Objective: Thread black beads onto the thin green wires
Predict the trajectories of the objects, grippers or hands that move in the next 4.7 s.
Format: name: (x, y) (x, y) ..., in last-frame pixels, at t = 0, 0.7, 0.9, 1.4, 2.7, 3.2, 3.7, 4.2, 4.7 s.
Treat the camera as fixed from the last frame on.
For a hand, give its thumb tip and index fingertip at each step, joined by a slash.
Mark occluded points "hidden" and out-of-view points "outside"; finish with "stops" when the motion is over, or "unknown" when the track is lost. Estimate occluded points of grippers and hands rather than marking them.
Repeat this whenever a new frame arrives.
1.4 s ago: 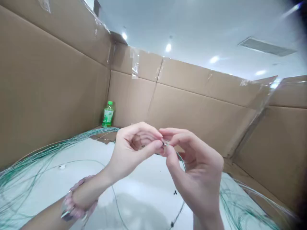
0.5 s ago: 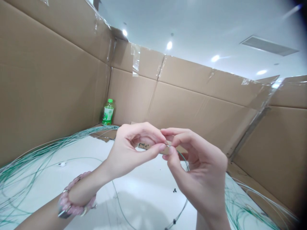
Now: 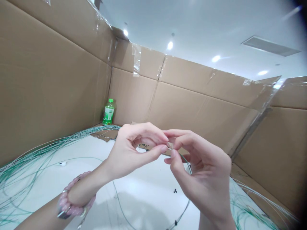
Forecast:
thin green and white wire pair with beads: (181, 216) (177, 213) (177, 213) (175, 213) (185, 213) (209, 223) (197, 213) (175, 229) (173, 229)
left hand: (163, 148)/(169, 145) (166, 146)/(169, 145) (165, 145)/(169, 144) (164, 142)/(166, 139) (176, 137)/(170, 136) unknown
right hand: (170, 154)/(171, 156) (169, 153)/(169, 152) (171, 153)/(169, 154) (171, 148)/(167, 151) (185, 145)/(184, 150) (198, 149)/(205, 157) (190, 143)/(191, 149) (172, 147)/(171, 150) (171, 148)/(170, 148)

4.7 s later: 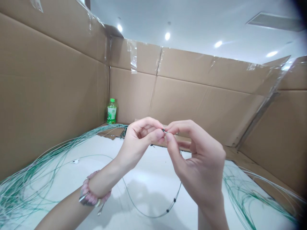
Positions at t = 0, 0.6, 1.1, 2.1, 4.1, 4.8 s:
thin green and white wire pair with beads: (171, 206) (171, 202) (169, 207) (180, 213) (188, 200) (174, 199)
small black bead: (163, 130) (165, 132) (166, 133) (169, 138) hidden hidden
left hand: (166, 131)/(164, 132) (166, 133)/(165, 132) (169, 134)/(167, 135) (167, 139)/(171, 139) unknown
right hand: (168, 139)/(167, 139) (171, 140)/(167, 140) (173, 140)/(168, 143) (174, 142)/(177, 138) (187, 128)/(188, 133) (175, 127)/(177, 131)

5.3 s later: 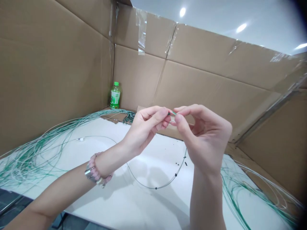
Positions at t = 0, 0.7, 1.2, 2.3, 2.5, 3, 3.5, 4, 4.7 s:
thin green and white wire pair with beads: (167, 184) (163, 186) (164, 186) (164, 189) (165, 189) (164, 190) (163, 188) (163, 187) (162, 186)
small black bead: (169, 113) (169, 114) (172, 115) (170, 121) (170, 122) (169, 125) (169, 124) (168, 124) (170, 118)
left hand: (172, 109)/(171, 118) (169, 106)/(177, 114) (172, 111)/(180, 112) (172, 121)/(171, 108) (172, 123)/(172, 110) (165, 127)/(186, 128) (170, 125)/(178, 126) (169, 124)/(179, 128) (166, 119)/(166, 121)
right hand: (175, 117)/(177, 121) (172, 121)/(174, 122) (175, 123)/(177, 121) (178, 131)/(179, 134) (178, 132)/(178, 136) (178, 133)/(176, 134) (177, 133)/(175, 135) (177, 132)/(176, 135) (174, 121)/(173, 125)

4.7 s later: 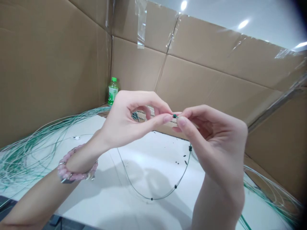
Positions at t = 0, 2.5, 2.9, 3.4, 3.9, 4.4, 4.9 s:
thin green and white wire pair with beads: (166, 195) (189, 191) (171, 207) (170, 210) (165, 209) (163, 203) (163, 194)
small black bead: hidden hidden (179, 103) (185, 112) (184, 112) (181, 114) (181, 109)
right hand: (179, 120)/(178, 124) (200, 114)/(202, 119) (184, 119)/(187, 119) (183, 126)/(188, 122) (185, 124)/(189, 124) (179, 126)/(182, 124) (185, 117)/(183, 112)

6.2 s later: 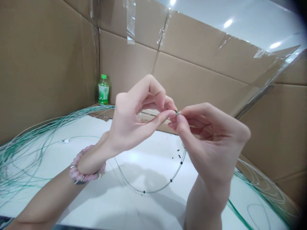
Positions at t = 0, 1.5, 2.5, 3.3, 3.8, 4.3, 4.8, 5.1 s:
thin green and white wire pair with beads: (159, 190) (157, 193) (160, 186) (165, 185) (187, 181) (180, 177) (164, 178) (165, 174)
small black bead: (177, 112) (170, 114) (170, 109) (170, 115) hidden hidden hidden hidden
left hand: (175, 113)/(162, 112) (164, 114)/(165, 117) (170, 108)/(163, 103) (173, 112)/(165, 103) unknown
right hand: (177, 121)/(177, 123) (179, 120)/(174, 125) (173, 114)/(171, 114) (172, 117)/(170, 120) (187, 108)/(189, 116) (185, 108)/(185, 118) (179, 112)/(178, 113) (178, 113)/(179, 113)

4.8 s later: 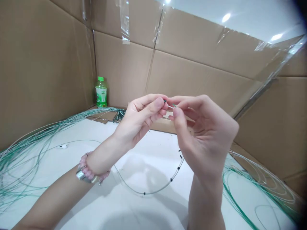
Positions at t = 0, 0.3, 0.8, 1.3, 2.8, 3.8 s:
thin green and white wire pair with beads: (159, 190) (160, 185) (161, 190) (160, 192) (158, 183) (153, 196)
small black bead: (165, 101) (167, 105) (172, 114) (171, 113) (171, 108) (170, 109)
left hand: (170, 99)/(168, 107) (172, 102)/(172, 105) (172, 115)/(175, 114) (171, 114)/(174, 114) (169, 110)/(171, 111) (170, 109)/(168, 113)
right hand: (175, 113)/(173, 114) (174, 114)/(174, 114) (176, 122)/(174, 123) (177, 122)/(175, 123) (175, 112)/(172, 115) (177, 118)/(173, 120)

